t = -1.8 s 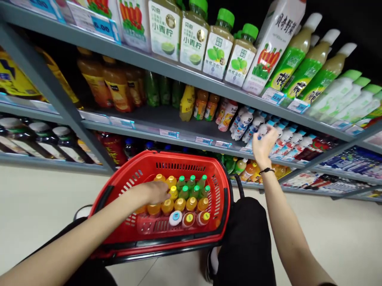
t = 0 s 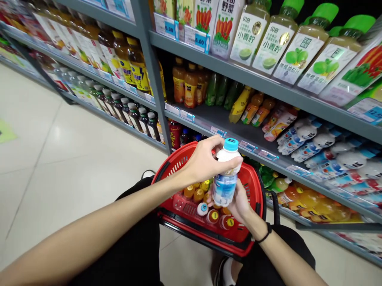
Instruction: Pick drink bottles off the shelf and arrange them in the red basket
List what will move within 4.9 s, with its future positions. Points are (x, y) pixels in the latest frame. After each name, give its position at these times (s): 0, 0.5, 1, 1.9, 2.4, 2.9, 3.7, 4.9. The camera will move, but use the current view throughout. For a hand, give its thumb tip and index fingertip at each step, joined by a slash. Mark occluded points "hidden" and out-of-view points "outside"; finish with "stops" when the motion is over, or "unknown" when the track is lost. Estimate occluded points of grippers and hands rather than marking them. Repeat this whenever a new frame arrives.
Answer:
white drink bottle with blue cap: (226, 175) (223, 184) (223, 185) (221, 187) stops
left hand: (240, 159)/(225, 156) (237, 169)/(231, 166) (236, 169)/(230, 167) stops
right hand: (232, 172)/(209, 183) (226, 178)/(200, 200) (223, 181)/(205, 207) (219, 185)/(204, 206) (219, 184)/(202, 203) (219, 184)/(203, 200) (219, 184)/(204, 199) (219, 186)/(207, 199)

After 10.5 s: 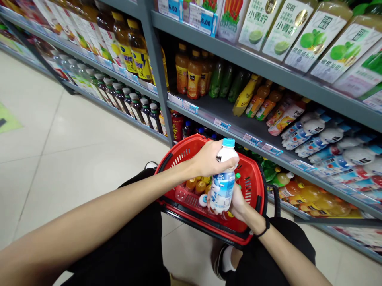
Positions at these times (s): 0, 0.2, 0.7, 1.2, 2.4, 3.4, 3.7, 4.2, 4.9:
right hand: (222, 176)/(207, 187) (223, 174)/(208, 187) (223, 173)/(206, 186) (224, 172)/(207, 187) (225, 172)/(206, 187) (226, 172)/(210, 192) (225, 172)/(208, 195) (227, 172)/(204, 188) (227, 171)/(210, 193)

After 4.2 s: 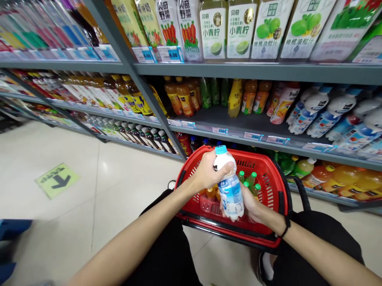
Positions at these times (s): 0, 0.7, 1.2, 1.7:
white drink bottle with blue cap: (229, 184) (229, 181) (225, 162) (233, 157)
left hand: (236, 164)/(232, 165) (233, 160)/(227, 160) (227, 144)/(226, 140) (229, 157)/(226, 150)
right hand: (232, 175)/(215, 196) (234, 175)/(222, 199) (233, 176)/(232, 181) (240, 172)/(252, 156)

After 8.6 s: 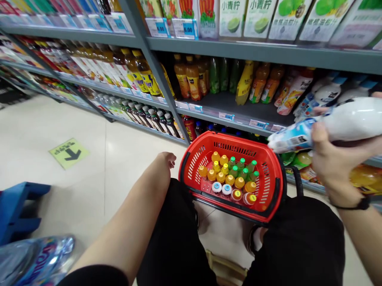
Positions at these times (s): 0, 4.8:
white drink bottle with blue cap: (328, 127) (237, 166)
left hand: (181, 163)/(177, 165) (257, 154)/(249, 144)
right hand: (305, 130)/(379, 93) (238, 165)/(218, 178)

